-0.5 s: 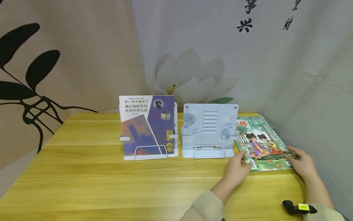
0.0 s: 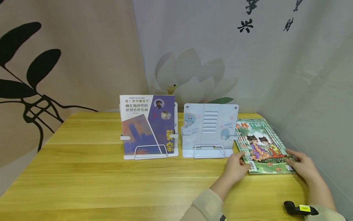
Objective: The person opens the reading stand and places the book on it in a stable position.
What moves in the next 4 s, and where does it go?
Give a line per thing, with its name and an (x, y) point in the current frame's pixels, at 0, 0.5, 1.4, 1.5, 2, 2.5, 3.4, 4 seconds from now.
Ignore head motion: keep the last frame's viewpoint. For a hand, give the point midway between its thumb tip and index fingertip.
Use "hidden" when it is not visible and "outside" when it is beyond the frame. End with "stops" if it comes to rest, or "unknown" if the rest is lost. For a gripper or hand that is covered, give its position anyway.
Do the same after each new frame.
green illustrated magazine: (261, 144) (263, 147) (275, 141) (274, 139) (268, 129) (255, 119) (224, 101) (228, 105)
left hand: (244, 158) (245, 161) (246, 158) (245, 156) (232, 139) (218, 122) (189, 105) (188, 105)
right hand: (282, 153) (280, 154) (289, 141) (291, 139) (291, 130) (280, 123) (247, 108) (246, 108)

